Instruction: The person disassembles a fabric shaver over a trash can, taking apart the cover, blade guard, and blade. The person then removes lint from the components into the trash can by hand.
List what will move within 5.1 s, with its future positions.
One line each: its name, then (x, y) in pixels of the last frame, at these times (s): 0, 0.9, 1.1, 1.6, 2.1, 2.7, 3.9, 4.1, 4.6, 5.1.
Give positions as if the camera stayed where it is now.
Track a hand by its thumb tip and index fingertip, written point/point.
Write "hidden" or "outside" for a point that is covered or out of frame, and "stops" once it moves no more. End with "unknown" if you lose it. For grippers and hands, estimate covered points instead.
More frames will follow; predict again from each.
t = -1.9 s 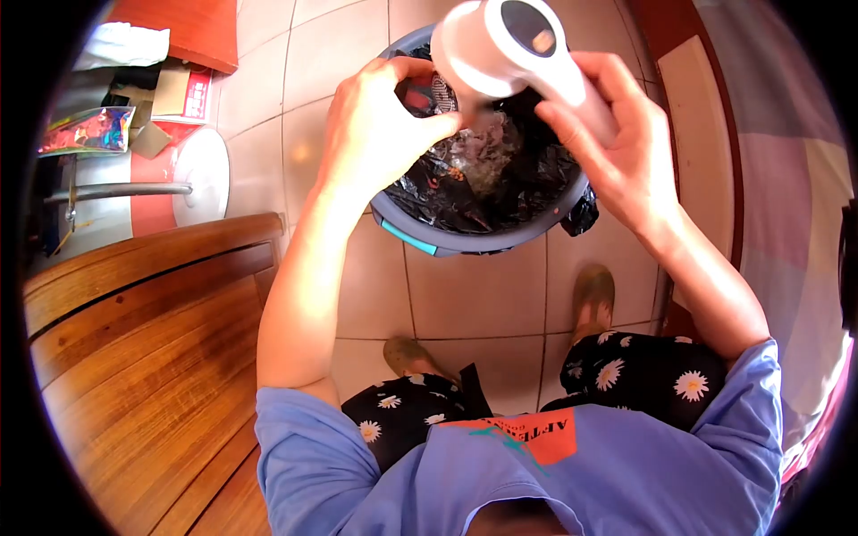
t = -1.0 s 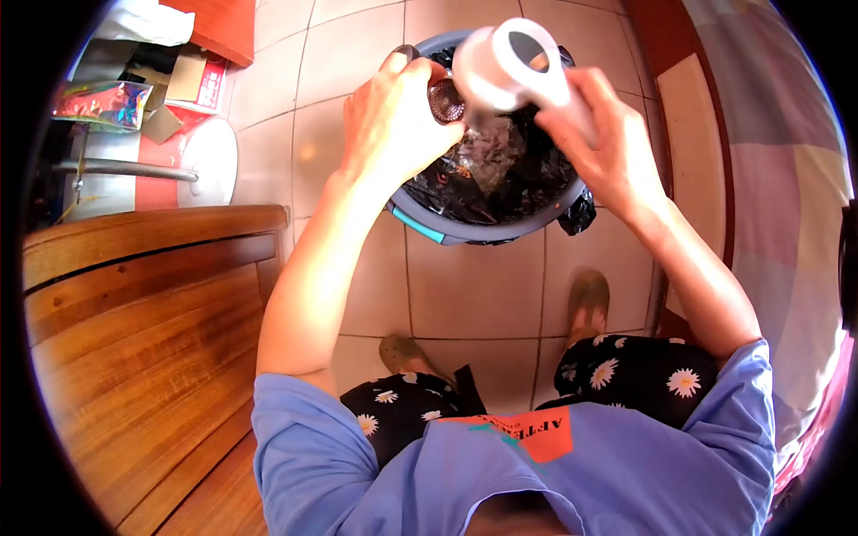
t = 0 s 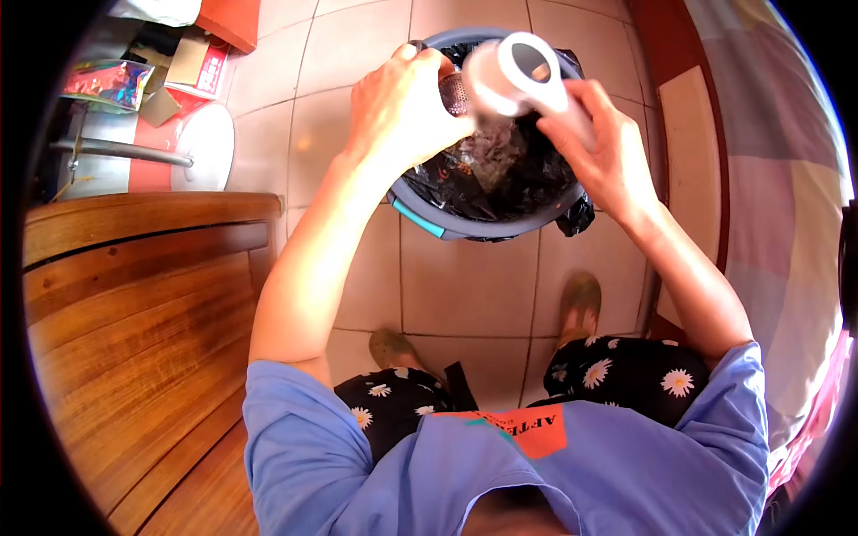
white fabric shaver body: (534, 90) (555, 93) (551, 94) (562, 95) (566, 98) (564, 100) (559, 94) (554, 92) (532, 99) (535, 110)
round mesh blade guard with dark cover: (454, 94) (452, 87) (446, 81) (434, 62) (431, 54) (427, 56) (373, 246) (365, 250) stops
small white rotary blade: hidden (507, 65) (525, 62) (550, 63) (554, 69) (542, 69) (542, 59) (535, 57) (504, 69) (498, 75)
left hand: (459, 117)/(443, 72) (461, 107)/(438, 66) (459, 101)/(437, 60) (455, 87)/(435, 40) (453, 82)/(438, 21) (451, 90)/(434, 26) (379, 255)/(375, 225) (371, 271)/(372, 235) (423, 83)/(413, 62) (483, 88)/(488, 73)
right hand: (545, 119)/(567, 86) (585, 96)/(548, 111) (585, 99)/(537, 120) (589, 98)/(533, 121) (588, 100)/(536, 129) (596, 98)/(576, 146) (588, 96)/(534, 124) (583, 89)/(532, 119) (566, 93)/(519, 122) (556, 97)/(514, 127)

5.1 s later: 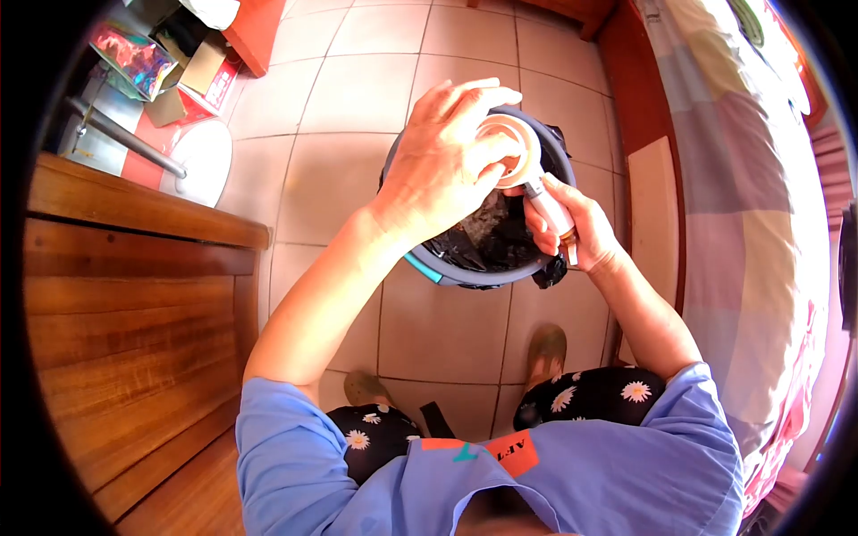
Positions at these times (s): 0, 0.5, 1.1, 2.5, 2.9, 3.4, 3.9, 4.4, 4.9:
white fabric shaver body: (530, 181) (529, 185) (544, 170) (574, 147) (595, 167) (602, 173) (600, 176) (582, 162) (554, 155)
small white rotary blade: (508, 151) (507, 157) hidden hidden hidden hidden (461, 172) (480, 176) (490, 177)
left hand: (499, 161)/(506, 152) (501, 164)/(505, 153) (481, 149)/(477, 141) (434, 168)/(441, 165) (443, 182)/(444, 180) (445, 190)/(442, 191) (446, 190)/(441, 192) (471, 186)/(462, 180) (482, 188)/(480, 178)
right hand: (548, 172)/(511, 194) (546, 176)/(515, 202) (565, 169)/(520, 191) (596, 149)/(554, 159) (615, 147)/(574, 157) (622, 150)/(583, 158) (618, 159)/(579, 168) (572, 189)/(563, 186) (530, 196)/(535, 178)

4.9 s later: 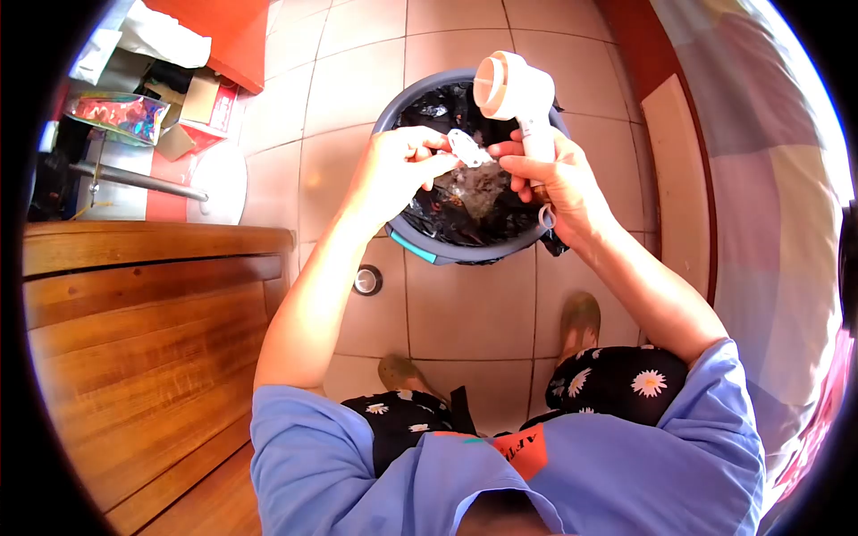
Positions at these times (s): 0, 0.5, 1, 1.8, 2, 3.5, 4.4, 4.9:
small white rotary blade: (464, 147) (464, 139) (481, 143) (493, 151) (494, 151) (486, 148) (496, 152) (485, 149)
left hand: (456, 161)/(454, 151) (458, 150)/(453, 142) (471, 155)/(466, 143) (476, 162)/(476, 152) (489, 165)/(479, 153) (475, 157)/(471, 152) (490, 163)/(481, 154) (478, 161)/(471, 152)

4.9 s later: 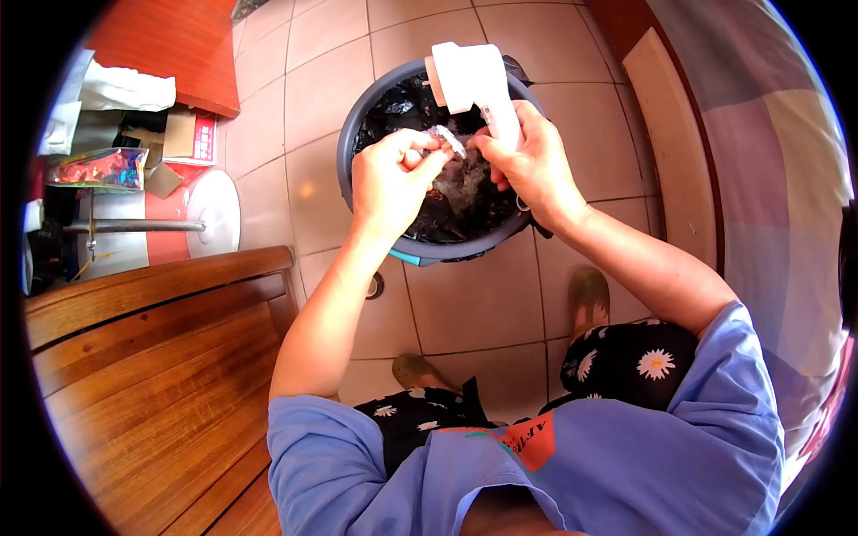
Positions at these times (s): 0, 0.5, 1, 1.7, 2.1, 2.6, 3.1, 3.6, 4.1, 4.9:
white fabric shaver body: (484, 91) (476, 93) (479, 93) (473, 96) (476, 93) (475, 91) (468, 95) stops

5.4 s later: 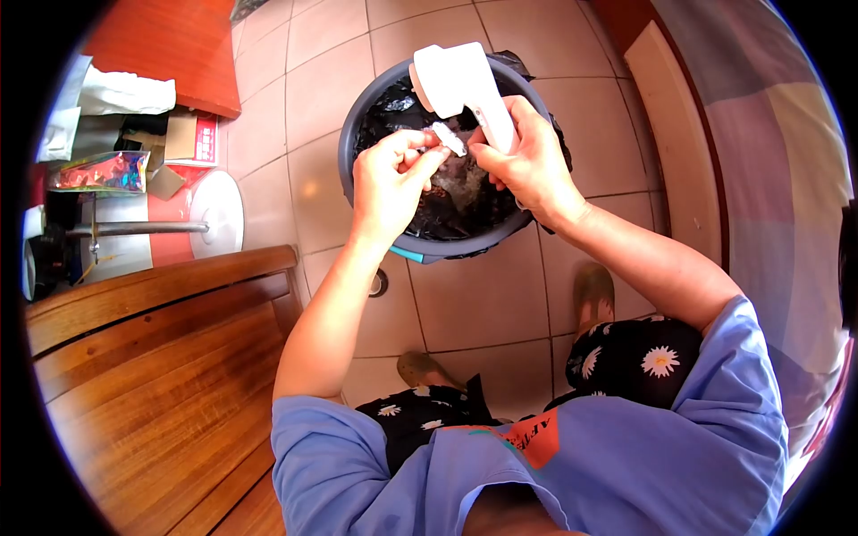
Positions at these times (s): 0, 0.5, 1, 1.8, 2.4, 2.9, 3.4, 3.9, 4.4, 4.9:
left hand: (443, 149)/(438, 143) (452, 155)/(447, 149) (435, 144)/(432, 141) (449, 155)/(444, 148) (448, 154)/(443, 149) (453, 156)/(446, 151) (432, 149)/(430, 144) (430, 155)/(426, 146) (437, 157)/(439, 152) (440, 165)/(450, 162)

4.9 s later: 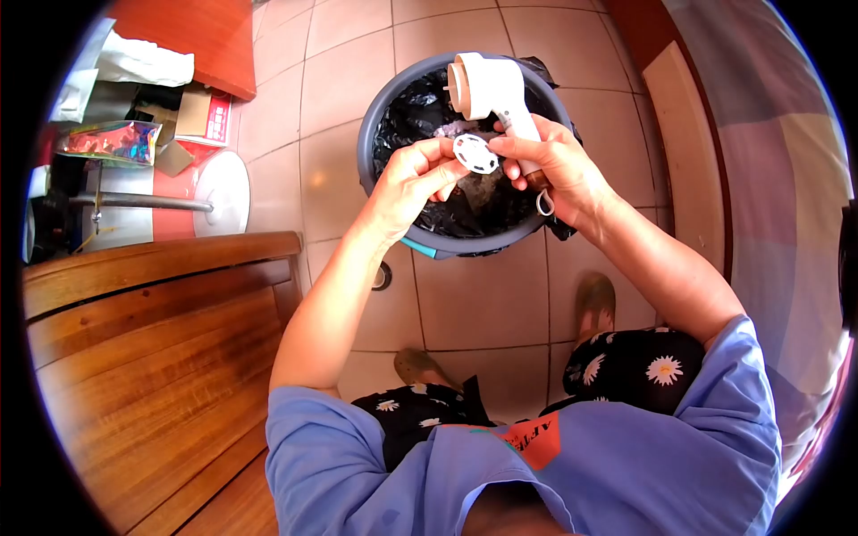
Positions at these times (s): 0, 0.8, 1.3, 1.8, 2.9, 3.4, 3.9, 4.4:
small white rotary blade: (475, 153) (476, 144) (477, 147) (476, 147) (481, 136) stops
left hand: (465, 162)/(474, 160) (469, 144)/(468, 135) (475, 147)/(472, 140) (478, 147)/(481, 130) (474, 146)/(466, 141) (473, 147)/(464, 145) (471, 145)/(468, 141) (474, 143)/(470, 138)

